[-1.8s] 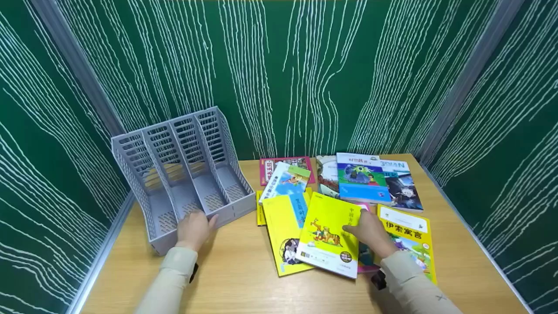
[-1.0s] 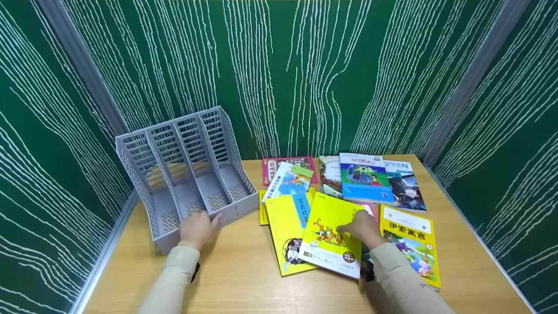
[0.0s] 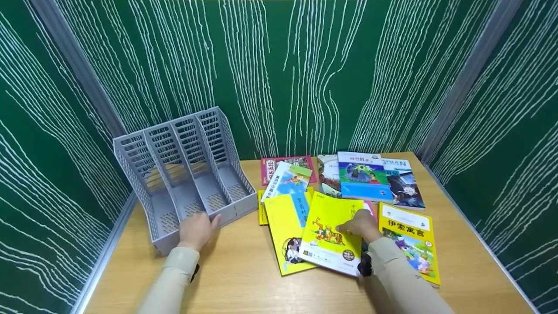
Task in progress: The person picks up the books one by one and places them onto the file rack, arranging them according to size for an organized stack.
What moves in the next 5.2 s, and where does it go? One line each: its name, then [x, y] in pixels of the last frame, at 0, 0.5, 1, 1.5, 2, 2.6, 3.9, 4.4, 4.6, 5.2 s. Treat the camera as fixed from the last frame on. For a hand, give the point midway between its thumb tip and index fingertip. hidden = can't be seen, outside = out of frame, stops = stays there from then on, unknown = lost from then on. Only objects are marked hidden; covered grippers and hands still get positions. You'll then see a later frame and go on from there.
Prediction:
yellow book with tiger and deer illustration: [334, 233] [334, 231] [334, 229] [338, 219] [343, 209] [338, 202] [314, 209] [302, 215] [298, 216] [289, 221]
left hand: [225, 222] [226, 221] [226, 222] [226, 221] [225, 221] [225, 219] [267, 200] [280, 199] [285, 201] [286, 204]
right hand: [358, 222] [360, 215] [361, 210] [362, 199] [369, 190] [362, 182] [335, 194] [322, 199] [318, 201] [311, 205]

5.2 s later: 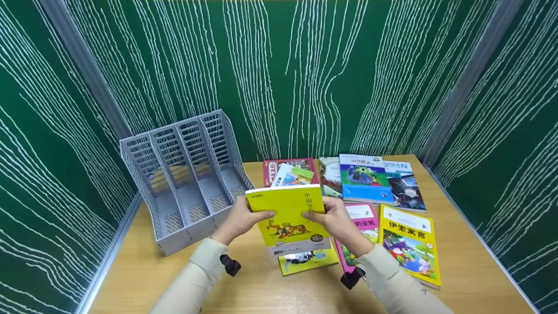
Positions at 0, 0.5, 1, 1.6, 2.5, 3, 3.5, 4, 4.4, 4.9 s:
yellow book with tiger and deer illustration: [290, 222] [286, 218] [264, 203] [218, 185] [162, 175] [123, 175] [116, 177] [119, 175] [137, 176] [144, 180]
left hand: [287, 205] [285, 205] [262, 196] [216, 183] [155, 176] [121, 182] [111, 186] [119, 182] [141, 181] [152, 186]
right hand: [312, 205] [309, 203] [320, 195] [329, 209] [327, 220] [325, 225] [325, 226] stops

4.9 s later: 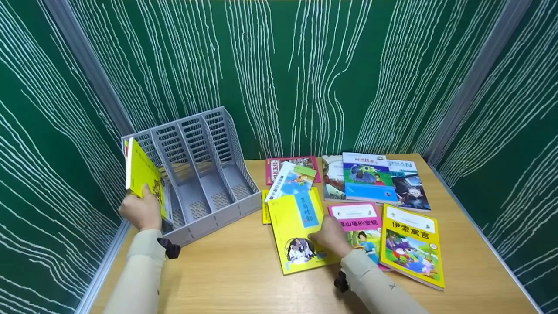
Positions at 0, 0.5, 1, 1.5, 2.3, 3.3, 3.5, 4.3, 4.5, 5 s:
yellow book with tiger and deer illustration: [146, 178] [150, 184] [150, 187] [148, 187] stops
yellow book with blue title strip: [301, 230] [301, 230] [301, 229] [301, 229] [305, 224] [311, 205] [313, 201] [302, 199] [298, 202] [288, 211]
left hand: [153, 183] [157, 190] [157, 192] [156, 191] [147, 187] [177, 173] [199, 175] [258, 192] [267, 194] [280, 198]
right hand: [326, 229] [326, 229] [326, 227] [325, 227] [327, 216] [337, 195] [338, 192] [329, 188] [325, 190] [315, 198]

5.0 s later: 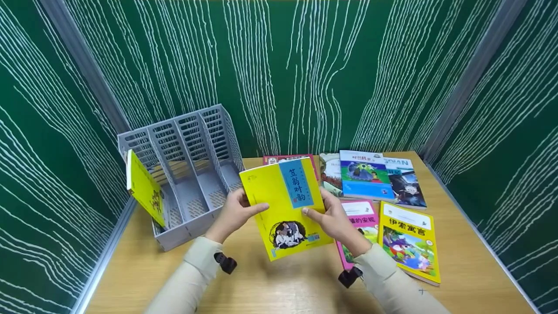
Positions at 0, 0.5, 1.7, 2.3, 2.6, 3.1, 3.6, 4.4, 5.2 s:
yellow book with blue title strip: [287, 208] [281, 206] [223, 175] [177, 164] [158, 163] [132, 164] [123, 167] [140, 169] [152, 177]
left hand: [279, 195] [279, 195] [221, 177] [178, 170] [164, 172] [141, 178] [134, 178] [152, 179] [165, 190]
right hand: [313, 196] [310, 198] [338, 188] [362, 191] [379, 196] [401, 207] [417, 217] [418, 223] [419, 227]

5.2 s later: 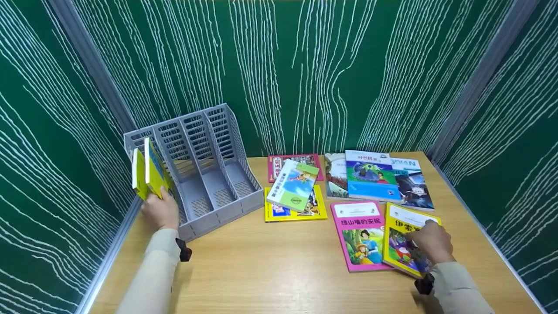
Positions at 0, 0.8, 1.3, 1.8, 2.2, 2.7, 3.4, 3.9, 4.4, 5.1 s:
yellow Aesop's Fables book with colorful picture: [412, 243] [412, 243] [412, 243] [413, 242] [412, 241] [412, 238] [400, 223] [384, 212] [363, 206] [339, 209]
left hand: [170, 189] [173, 192] [170, 190] [159, 178] [162, 174] [179, 169] [216, 172] [236, 179] [264, 186] [290, 193]
right hand: [426, 230] [431, 232] [434, 232] [434, 231] [442, 228] [450, 224] [443, 204] [421, 188] [398, 180] [369, 182]

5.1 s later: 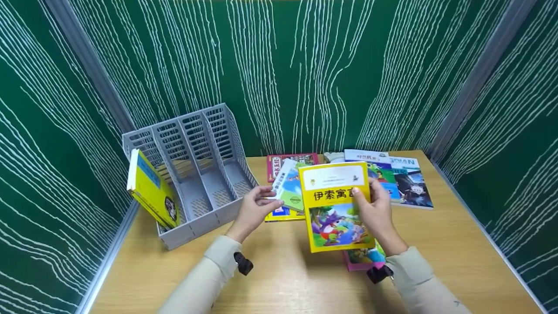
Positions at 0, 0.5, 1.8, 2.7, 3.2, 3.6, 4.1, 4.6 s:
yellow Aesop's Fables book with colorful picture: [337, 208] [319, 214] [290, 200] [221, 173] [193, 170] [175, 169] [163, 168] [166, 169]
left hand: [289, 192] [301, 194] [293, 189] [223, 168] [192, 169] [173, 168] [165, 167] [167, 165]
right hand: [368, 180] [348, 186] [336, 184] [379, 202] [389, 222] [384, 229] stops

